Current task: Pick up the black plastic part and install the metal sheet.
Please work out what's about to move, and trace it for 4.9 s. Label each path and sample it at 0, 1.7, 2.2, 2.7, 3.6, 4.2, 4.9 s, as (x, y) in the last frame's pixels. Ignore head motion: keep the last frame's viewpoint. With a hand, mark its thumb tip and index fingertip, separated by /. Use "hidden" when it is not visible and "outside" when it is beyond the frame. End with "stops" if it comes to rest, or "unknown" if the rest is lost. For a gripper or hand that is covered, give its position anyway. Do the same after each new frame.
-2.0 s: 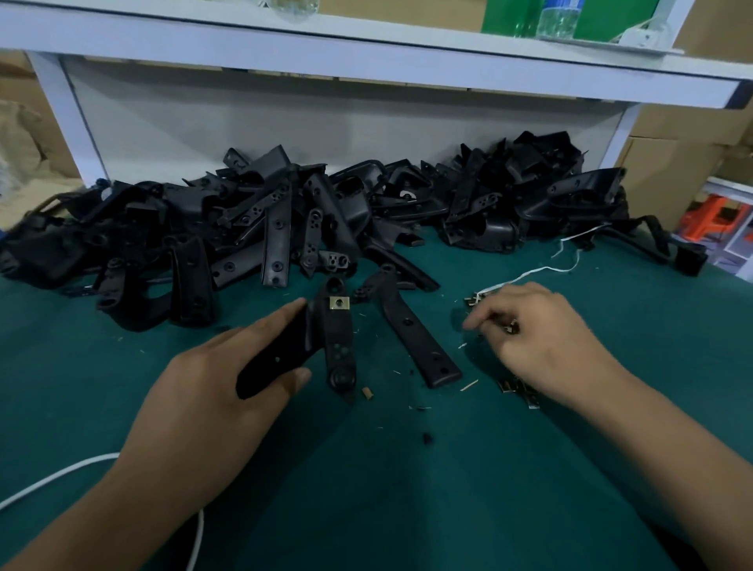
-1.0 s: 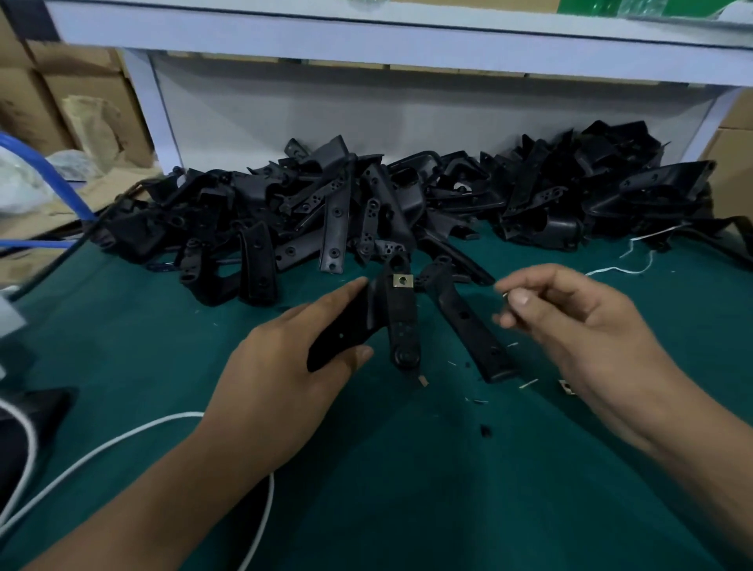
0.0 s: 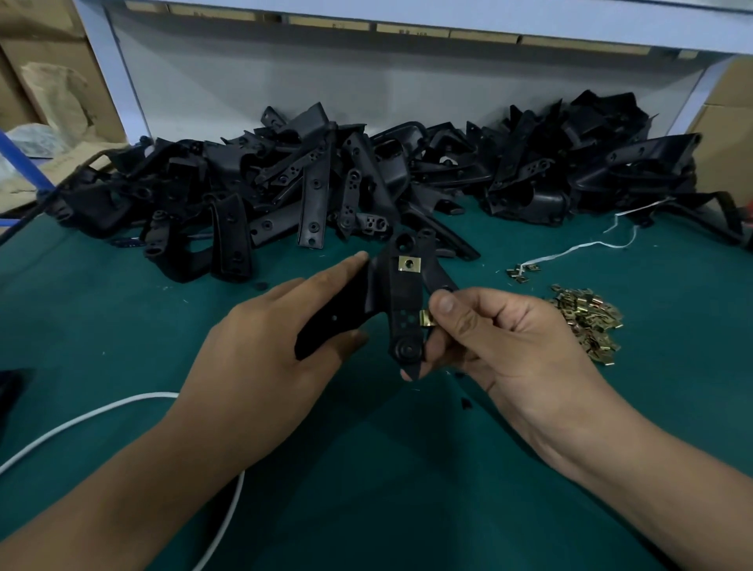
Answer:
black plastic bracket: (440, 233) (440, 233) (440, 233) (440, 233) (454, 212) (416, 328) (461, 360)
small brass metal clip: hidden hidden hidden hidden hidden (606, 363) (582, 396)

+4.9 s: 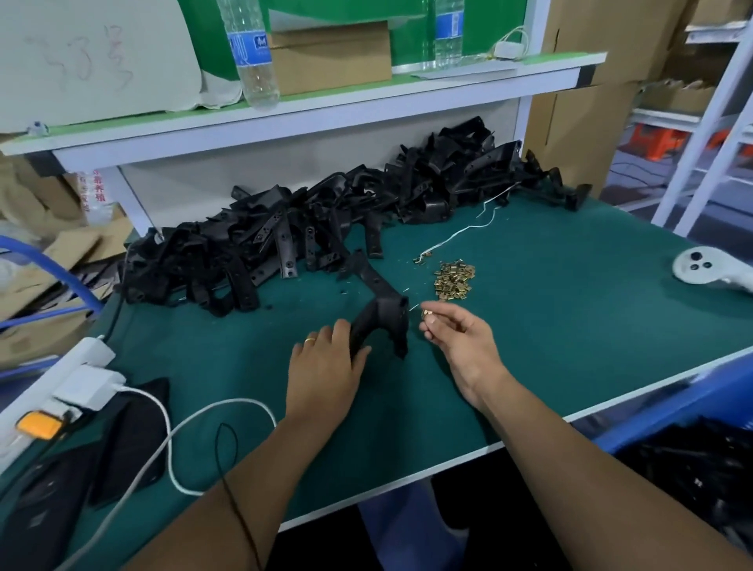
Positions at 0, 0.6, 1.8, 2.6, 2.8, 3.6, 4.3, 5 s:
small brass metal clip: (425, 313) (419, 315) (415, 319) (403, 313) stops
right hand: (426, 323)/(423, 310) (421, 318)/(419, 316) (420, 320)/(416, 320) (449, 314)/(454, 310) (453, 319)/(458, 320) (454, 334)/(454, 335) (420, 333)/(415, 333) (421, 337)/(416, 335)

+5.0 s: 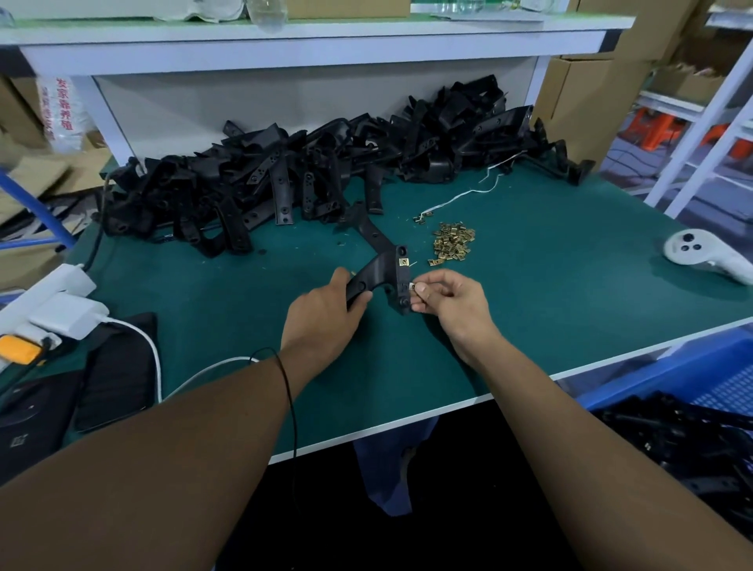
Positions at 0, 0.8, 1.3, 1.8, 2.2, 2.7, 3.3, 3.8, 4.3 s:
black plastic bracket: (384, 270) (404, 279) hidden hidden hidden hidden hidden hidden hidden
black plastic bracket: (368, 228) (368, 228) (368, 228) (368, 228) (371, 215) (372, 292) (421, 305) (430, 313) (429, 311)
small brass metal clip: (404, 261) (421, 273) hidden hidden hidden hidden hidden hidden hidden
small brass metal clip: hidden hidden hidden hidden hidden (432, 265) (441, 295) (448, 292) (445, 287)
left hand: (365, 289)/(343, 292) (372, 290)/(359, 292) (320, 333)/(326, 331) (371, 226)/(356, 215) (386, 230)/(344, 208) (340, 316)/(357, 270) (455, 321)/(431, 301) (453, 335)/(434, 300) (454, 334)/(431, 302)
right hand: (420, 291)/(416, 290) (426, 301)/(419, 303) (636, 537)/(618, 543) unknown

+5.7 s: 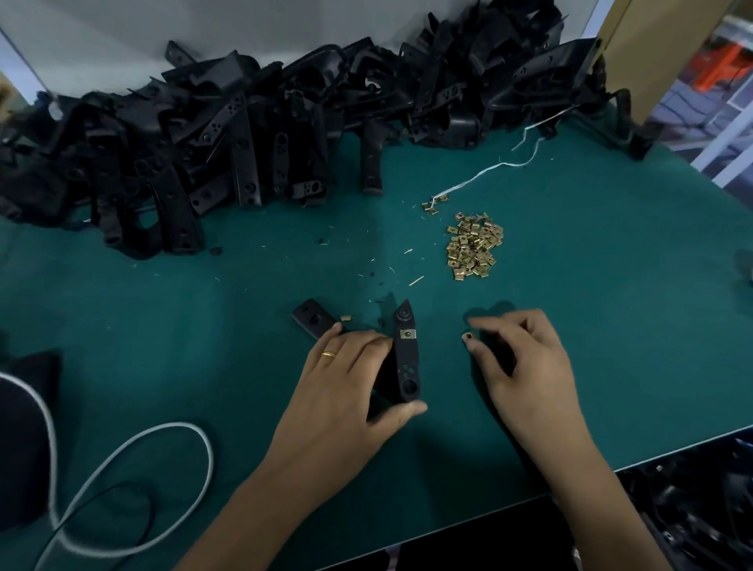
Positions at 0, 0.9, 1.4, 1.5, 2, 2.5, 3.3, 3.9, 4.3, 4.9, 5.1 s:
black plastic bracket: (392, 353) (390, 353) (401, 355) (399, 353) (396, 355) (398, 355) outside hidden hidden hidden hidden
black plastic bracket: (306, 167) (306, 167) (306, 167) (306, 167) (306, 167) (306, 167) (306, 167) (306, 167) (306, 167) (378, 271) (443, 384)
small brass metal clip: (407, 334) (405, 334) (415, 338) (412, 336) (408, 338) (410, 339) outside hidden hidden hidden hidden
small brass metal clip: (467, 338) (422, 382) (433, 373) (441, 368) (426, 378) (414, 382) hidden hidden hidden hidden hidden
left hand: (427, 397)/(395, 346) (404, 399)/(381, 336) (411, 400)/(385, 340) (413, 398)/(383, 337) (409, 398)/(380, 340) (404, 396)/(378, 342) unknown
right hand: (475, 342)/(472, 326) (432, 377)/(432, 368) (446, 370)/(458, 362) (453, 366)/(462, 361) (434, 373)/(448, 372) (424, 376)/(440, 378) outside (554, 401)/(554, 396) (480, 321)/(499, 297) (472, 291)/(476, 283) (489, 294)/(485, 279)

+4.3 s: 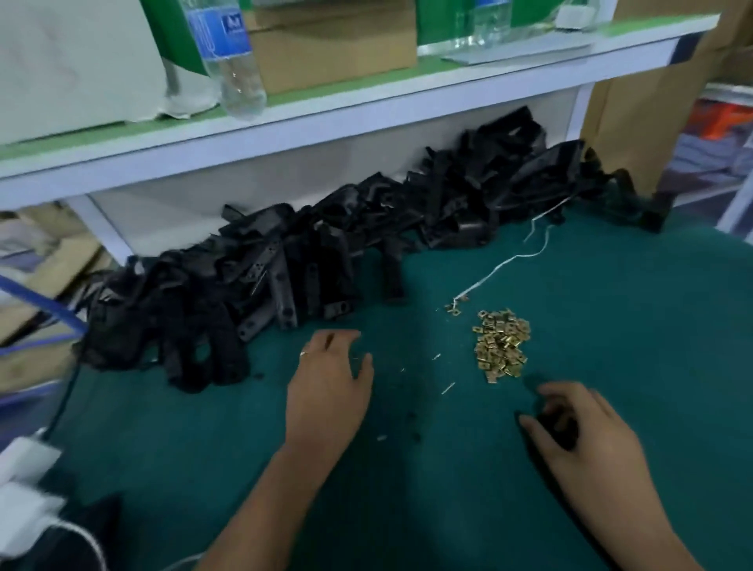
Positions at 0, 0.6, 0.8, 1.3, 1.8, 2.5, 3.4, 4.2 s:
black plastic bracket: (337, 290) (407, 389) (488, 519) (449, 527) (454, 457) (452, 469) (447, 466) (436, 448)
small brass metal clip: hidden hidden hidden hidden (487, 443) (486, 452) (469, 445) (455, 421)
small brass metal clip: hidden hidden hidden hidden (524, 391) (524, 391) (524, 391) (496, 434)
left hand: (365, 351)/(355, 327) (431, 424)/(400, 410) outside/(501, 548) (436, 546)/(452, 485) (419, 455)/(447, 401) (426, 456)/(445, 408) (422, 450)/(443, 407) (420, 452)/(426, 402)
right hand: (521, 428)/(536, 401) (506, 395)/(508, 386) (526, 395)/(518, 381) (515, 396)/(521, 395) (496, 454)/(498, 430) (491, 457)/(496, 428) (481, 453)/(487, 434) (501, 434)/(503, 434)

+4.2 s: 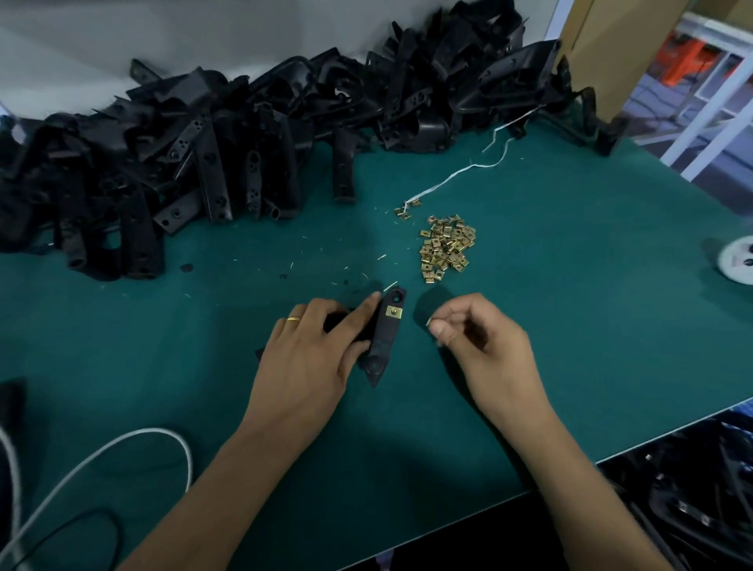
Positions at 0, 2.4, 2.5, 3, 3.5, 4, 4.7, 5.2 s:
black plastic bracket: (344, 165) (344, 165) (344, 165) (344, 165) (316, 240) (324, 289) (366, 354) (379, 364)
small brass metal clip: hidden hidden hidden hidden hidden hidden (455, 313) (427, 340)
left hand: (357, 339)/(367, 294) (388, 353)/(369, 311) (381, 348)/(366, 313) (350, 196)/(347, 165) (313, 298)/(299, 285) (327, 292)/(324, 263) (352, 354)/(366, 300) (361, 360)/(378, 302)
right hand: (436, 325)/(437, 323) (630, 442)/(635, 447) (577, 393)/(592, 391) (423, 276)/(428, 261) (440, 282)/(451, 277) (440, 284)/(443, 275) (465, 313)/(469, 311) (434, 349)/(433, 334)

